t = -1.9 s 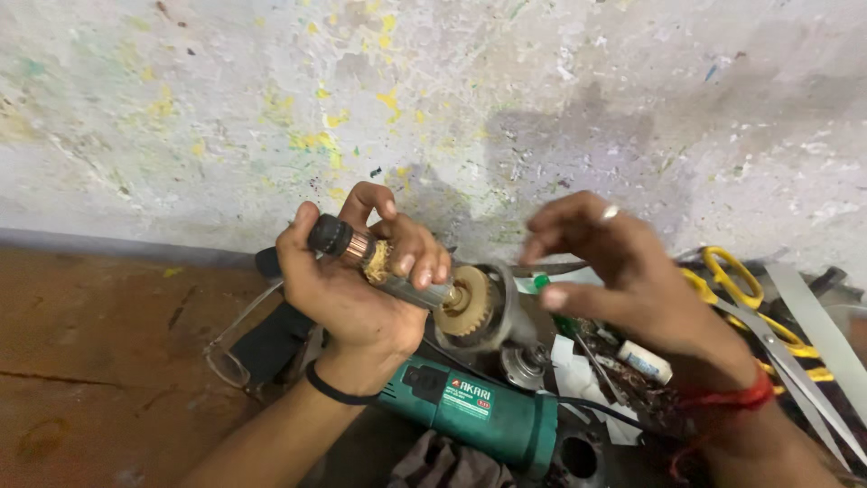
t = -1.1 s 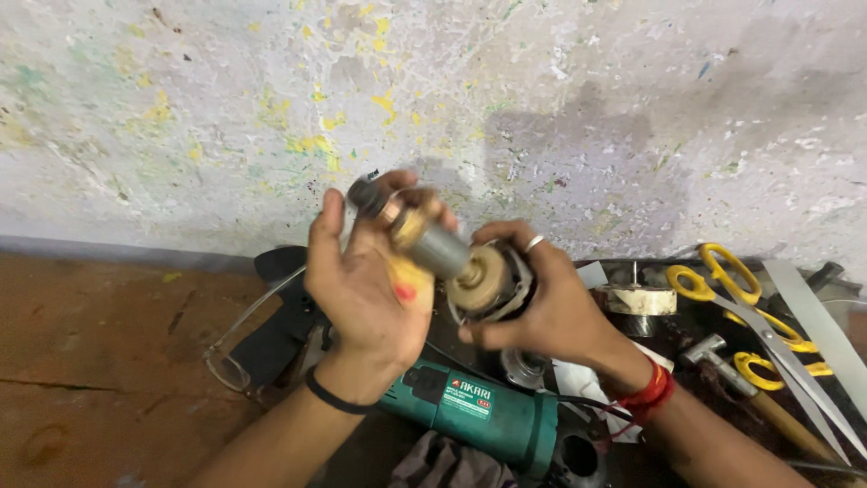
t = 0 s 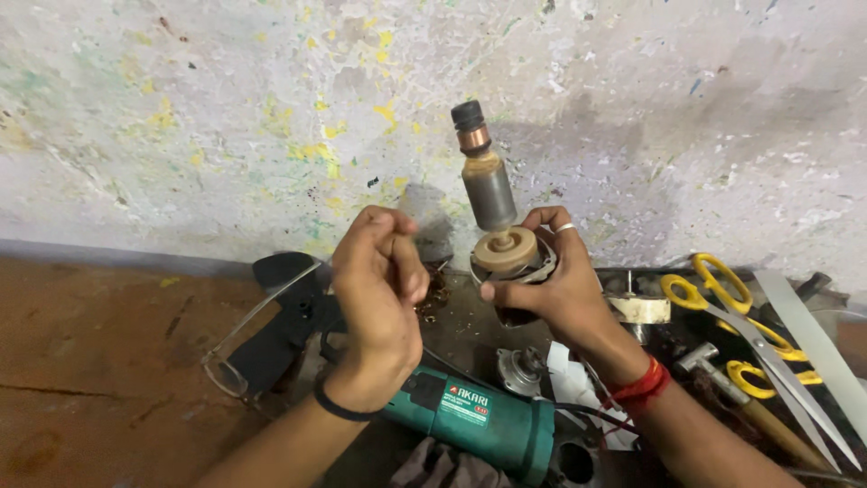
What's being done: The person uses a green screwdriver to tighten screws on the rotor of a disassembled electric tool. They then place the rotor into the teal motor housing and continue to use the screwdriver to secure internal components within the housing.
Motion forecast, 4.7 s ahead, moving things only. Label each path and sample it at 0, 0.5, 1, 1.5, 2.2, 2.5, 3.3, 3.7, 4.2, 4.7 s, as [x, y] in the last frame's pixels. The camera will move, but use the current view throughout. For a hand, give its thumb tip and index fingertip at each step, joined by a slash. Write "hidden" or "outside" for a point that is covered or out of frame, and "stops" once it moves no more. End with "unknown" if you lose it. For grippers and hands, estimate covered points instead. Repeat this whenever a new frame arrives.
motor rotor with metal gear housing: [493, 206] [456, 249] [463, 276] [482, 303] [482, 308] [476, 301] [481, 304] [491, 310] stops
green-handled screwdriver: [543, 313] [543, 313] [543, 313] [543, 313] [543, 313] [551, 317] [500, 279] [508, 270] stops
left hand: [373, 220]/[399, 232] [454, 230]/[456, 203] [480, 256]/[478, 250] [500, 297]/[501, 284] [502, 299]/[501, 308] [494, 292]/[497, 301] [498, 297]/[497, 301] [512, 316]/[509, 322] [512, 323]/[510, 327] [516, 321]/[525, 321]
right hand: [489, 291]/[524, 229] [464, 330]/[491, 246] [499, 352]/[490, 295] [501, 327]/[512, 326] [568, 361]/[590, 355] [582, 355]/[595, 353] [549, 347]/[562, 331] [555, 332]/[562, 323] [553, 326]/[557, 324] [551, 330]/[553, 325]

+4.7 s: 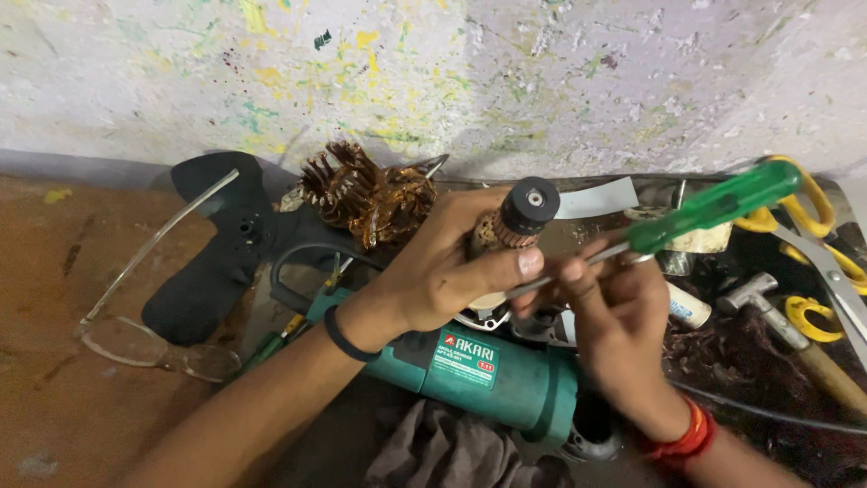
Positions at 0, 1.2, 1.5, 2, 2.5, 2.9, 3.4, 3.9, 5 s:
green-handled screwdriver: hidden hidden [647, 252] hidden hidden [618, 252] hidden hidden hidden
left hand: [538, 266]/[545, 259] [567, 277]/[553, 255] [549, 286]/[551, 255] [563, 293]/[548, 256] [582, 295]/[557, 254] [568, 290]/[551, 283] [573, 293]/[568, 268] [574, 288]/[562, 244] [576, 288]/[561, 251]
right hand: [572, 262]/[575, 254] [572, 266]/[582, 253] [567, 269]/[579, 256] [575, 264]/[586, 253] [581, 260]/[590, 249] [566, 270]/[580, 256] [579, 257]/[590, 246] [571, 273]/[587, 258] [578, 253]/[588, 242]

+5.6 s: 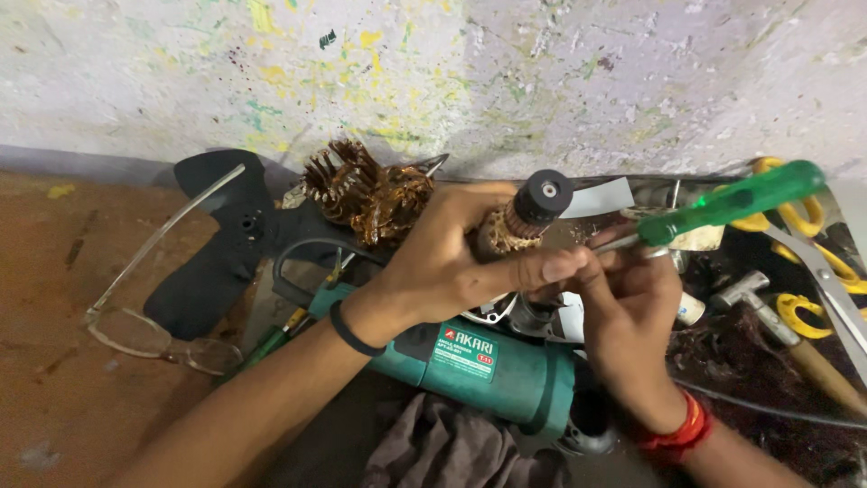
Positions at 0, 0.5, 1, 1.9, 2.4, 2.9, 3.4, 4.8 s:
green-handled screwdriver: [662, 229] [651, 246] [662, 226] [645, 225] [650, 228] [649, 226] [663, 224] [648, 243]
left hand: [568, 278]/[551, 254] [569, 298]/[546, 255] [576, 292]/[573, 230] [563, 291]/[565, 242] [561, 292]/[562, 242] [561, 293]/[560, 250] [573, 288]/[568, 234] [573, 292]/[546, 264]
right hand: [581, 250]/[591, 238] [565, 273]/[585, 258] [581, 250]/[596, 235] [569, 255]/[578, 244] [570, 253]/[582, 239] [572, 253]/[580, 242] [580, 249]/[593, 238] [567, 274]/[580, 258]

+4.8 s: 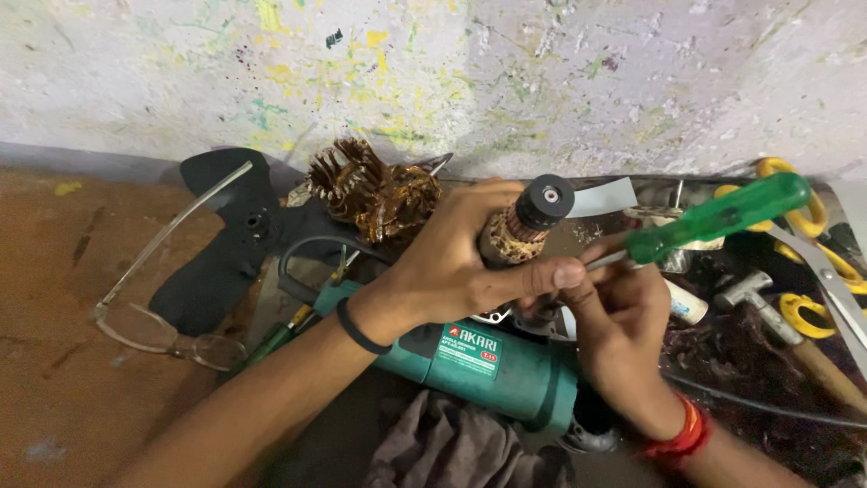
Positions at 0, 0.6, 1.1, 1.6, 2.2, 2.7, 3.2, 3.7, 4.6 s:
motor rotor with metal gear housing: [511, 244] [516, 245] [515, 246] [515, 245] [514, 241] [516, 240] [515, 242] [521, 247] [531, 245]
green-handled screwdriver: [650, 245] [646, 248] [663, 234] [657, 239] [664, 236] [673, 234] [666, 234] [654, 233] [666, 249]
left hand: [576, 292]/[549, 265] [568, 300]/[555, 241] [582, 286]/[556, 253] [575, 282]/[559, 253] [583, 282]/[564, 252] [568, 277]/[555, 256] [582, 286]/[560, 265] [590, 291]/[578, 261] [553, 279]/[560, 253]
right hand: [569, 275]/[583, 259] [566, 276]/[576, 264] [582, 254]/[596, 241] [571, 260]/[586, 247] [576, 255]/[591, 245] [586, 252]/[599, 245] [584, 257]/[599, 239] [579, 262]/[589, 250] [576, 266]/[597, 252]

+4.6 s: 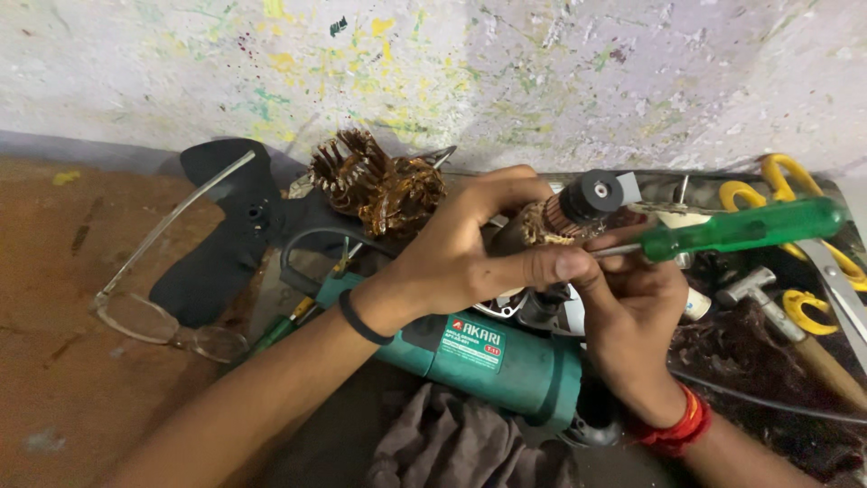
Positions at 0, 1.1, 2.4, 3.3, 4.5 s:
motor rotor with metal gear housing: [534, 237] [533, 215] [527, 205] [543, 205] [515, 196]
green-handled screwdriver: [667, 243] [608, 371] [613, 374] [567, 313] [703, 351]
left hand: [556, 271]/[561, 246] [546, 200]/[558, 205] [515, 167]/[535, 190] [572, 207]/[526, 184] [539, 191]/[527, 203]
right hand: [576, 260]/[597, 246] [527, 298]/[544, 299] [539, 300]/[557, 310] [528, 271]/[533, 270] [641, 291]/[604, 256]

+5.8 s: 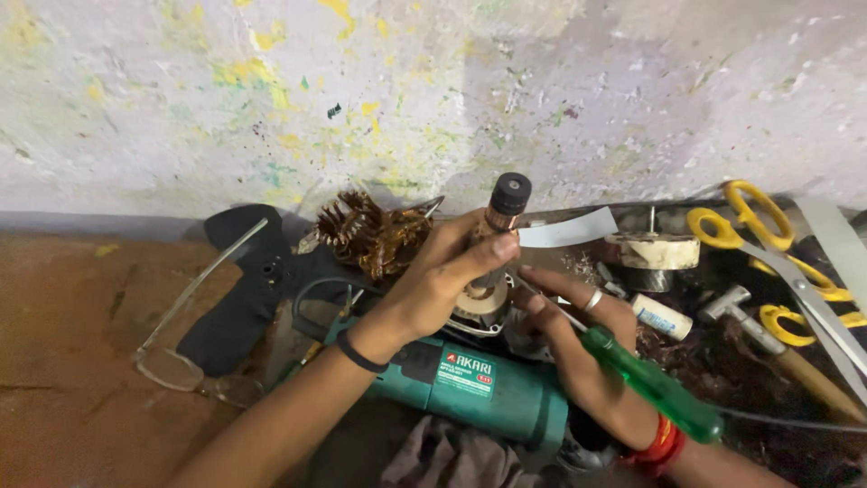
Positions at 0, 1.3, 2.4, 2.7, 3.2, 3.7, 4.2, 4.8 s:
motor rotor with metal gear housing: [490, 260] [500, 274] [506, 275] [509, 278] [510, 281] [505, 276] [507, 279] [485, 265]
green-handled screwdriver: [607, 350] [605, 352] [606, 362] [601, 355] [608, 344] [616, 354] [614, 354] [643, 375]
left hand: [508, 243]/[521, 246] [516, 259]/[518, 268] [516, 265]/[526, 259] [520, 267]/[530, 265] [519, 265]/[526, 263] [511, 256]/[516, 257] [500, 237]/[530, 246] [463, 207]/[505, 248]
right hand: [535, 299]/[526, 277] [529, 312]/[526, 308] [528, 314]/[527, 312] [529, 311]/[526, 308] [536, 304]/[532, 307] [536, 317]/[533, 324] [529, 324]/[525, 327] [541, 307]/[547, 285]

